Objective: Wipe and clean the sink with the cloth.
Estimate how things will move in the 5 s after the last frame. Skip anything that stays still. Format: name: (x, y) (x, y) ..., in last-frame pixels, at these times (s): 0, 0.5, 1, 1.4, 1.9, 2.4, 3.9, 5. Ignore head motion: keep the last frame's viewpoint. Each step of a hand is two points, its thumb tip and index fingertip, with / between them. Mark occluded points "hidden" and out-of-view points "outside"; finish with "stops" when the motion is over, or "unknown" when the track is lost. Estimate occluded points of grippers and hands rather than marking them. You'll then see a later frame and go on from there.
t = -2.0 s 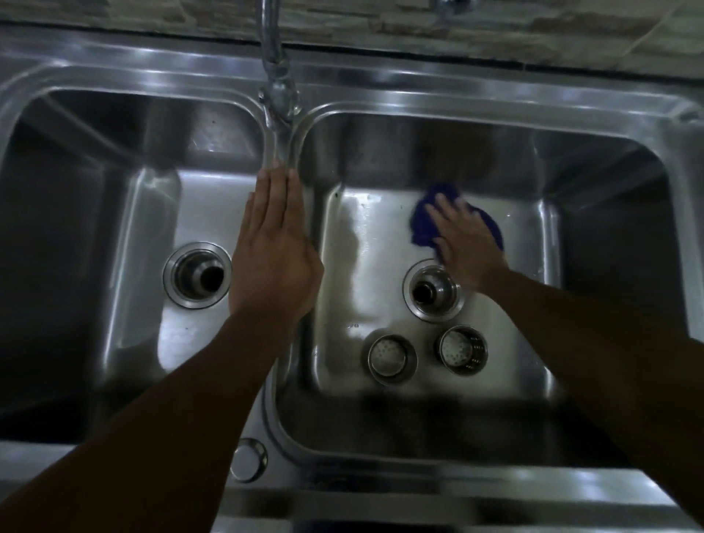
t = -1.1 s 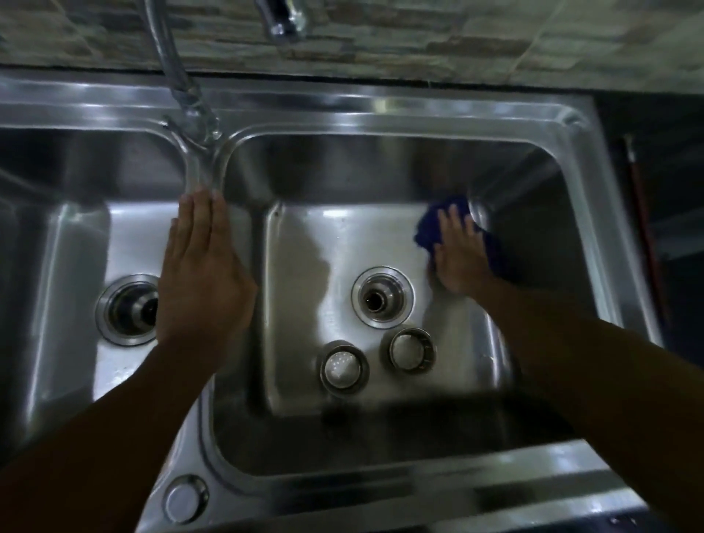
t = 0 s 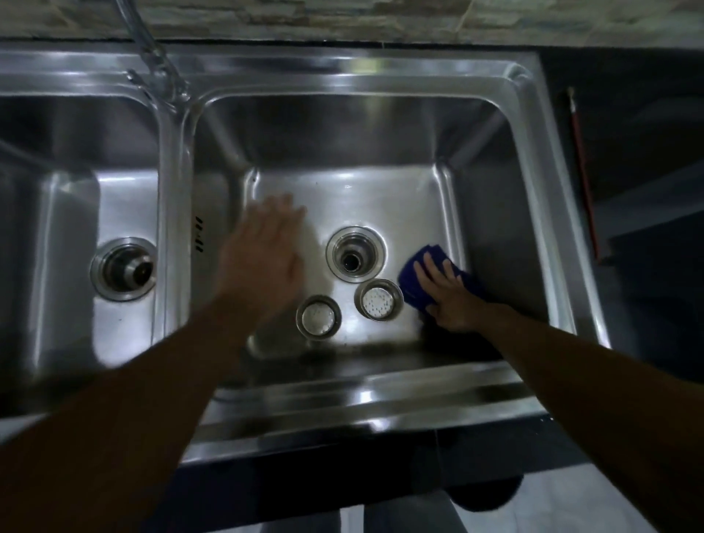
blue cloth: (433, 281) (428, 307) (413, 306) (415, 305) (415, 304) (402, 247) (422, 276) (390, 243)
metal sink strainer basket: (378, 300) (383, 299) (397, 222) (407, 192) (404, 192) stops
left hand: (292, 254)/(293, 208) (379, 322)/(387, 274) (404, 247)/(398, 202) (413, 213)/(405, 168) (420, 211)/(386, 162) (232, 187)/(226, 162) (199, 219)/(220, 176) (202, 222)/(220, 176)
right hand: (430, 309)/(416, 266) (443, 338)/(410, 302) (436, 334)/(383, 304) (430, 331)/(382, 302) (429, 330)/(381, 299) (388, 272)/(378, 225) (436, 305)/(394, 272) (373, 272)/(352, 232)

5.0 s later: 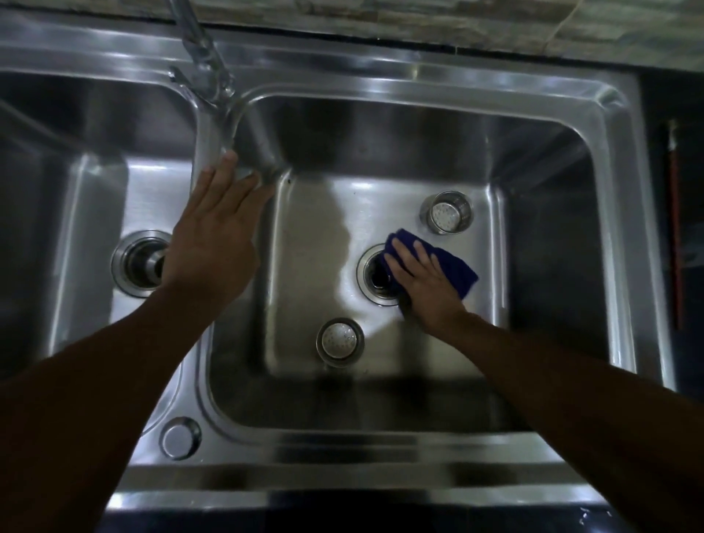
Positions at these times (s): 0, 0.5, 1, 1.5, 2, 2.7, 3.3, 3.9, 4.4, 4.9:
blue cloth: (429, 268) (365, 272) (373, 279) (364, 303) (350, 334) (334, 291) (335, 270) (413, 329) (361, 282) (337, 329)
metal sink strainer basket: (340, 341) (340, 341) (347, 338) (306, 290) (293, 243) (292, 231) stops
left hand: (234, 234)/(258, 184) (238, 235)/(260, 181) (362, 369)/(339, 310) (313, 327)/(297, 274) (298, 281)/(274, 214) (300, 263)/(269, 186) (305, 261)/(266, 184) (307, 260)/(269, 186) (307, 261)/(269, 185) (309, 263)/(268, 191)
right hand: (406, 296)/(388, 251) (376, 300)/(330, 278) (378, 304)/(340, 281) (378, 324)/(328, 305) (363, 365)/(320, 353) (336, 322)/(304, 283) (361, 290)/(320, 264) (435, 345)/(384, 330) (369, 309)/(339, 273) (344, 355)/(306, 334)

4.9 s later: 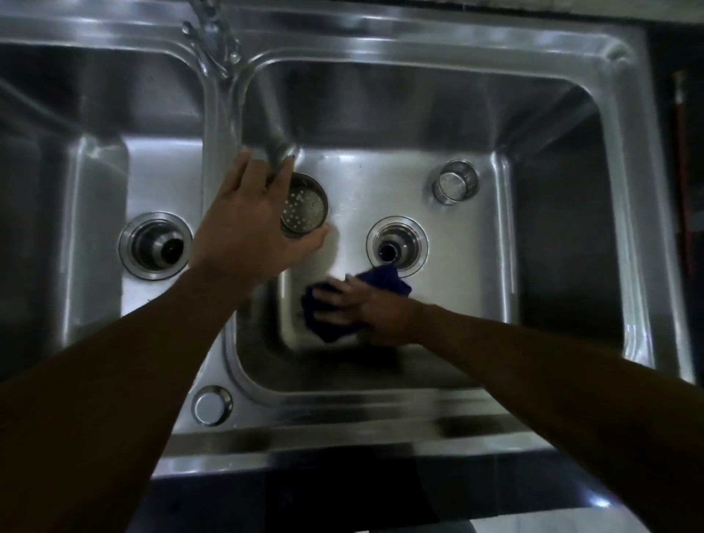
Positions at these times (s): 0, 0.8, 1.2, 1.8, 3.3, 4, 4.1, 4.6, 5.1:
blue cloth: (350, 302) (394, 321) (392, 301) (394, 305) (492, 297) (663, 339) (658, 336) (655, 329) outside
metal sink strainer basket: (300, 204) (301, 204) (325, 199) (354, 196) stops
left hand: (326, 229)/(280, 160) (323, 231)/(281, 169) (341, 222)/(312, 169) (372, 214)/(344, 161) (544, 353)/(531, 331) outside outside outside (699, 411)/(696, 348)
right hand: (358, 327)/(319, 309) (401, 330)/(362, 325) (399, 317)/(360, 292) (400, 313)/(361, 296) (563, 354)/(558, 325) outside outside outside outside

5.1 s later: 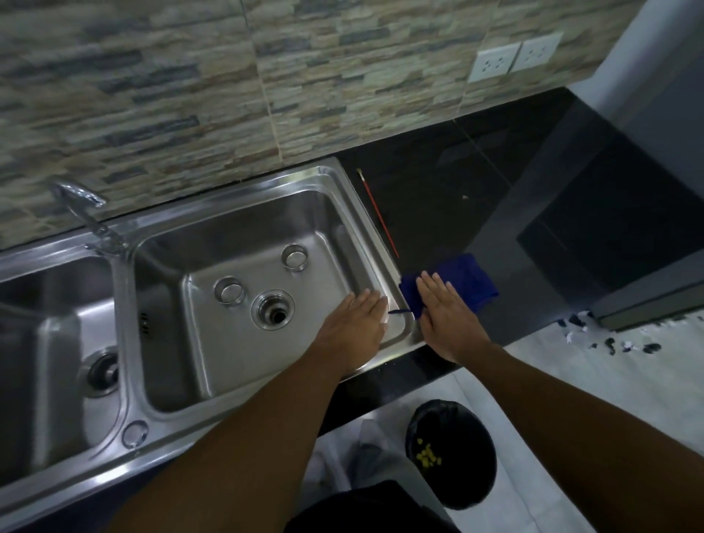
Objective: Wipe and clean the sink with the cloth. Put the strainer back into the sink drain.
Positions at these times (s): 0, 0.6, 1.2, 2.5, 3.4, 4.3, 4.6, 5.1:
metal sink strainer basket: (295, 258) (295, 258) (291, 258) (271, 307) hidden (262, 310) stops
metal sink strainer basket: (230, 291) (230, 291) (230, 291) (230, 291) (222, 292) (45, 323) (56, 367) (83, 376)
left hand: (385, 320)/(384, 291) (225, 318)/(228, 297) (150, 312)/(146, 286) (147, 305)/(139, 282) (140, 307)/(138, 284) outside outside outside
right hand: (422, 310)/(423, 276) (293, 307)/(285, 277) (281, 268)/(287, 246) (263, 323)/(269, 293) (216, 308)/(219, 274) (31, 343)/(33, 295) (46, 391)/(47, 346) (81, 395)/(73, 360)

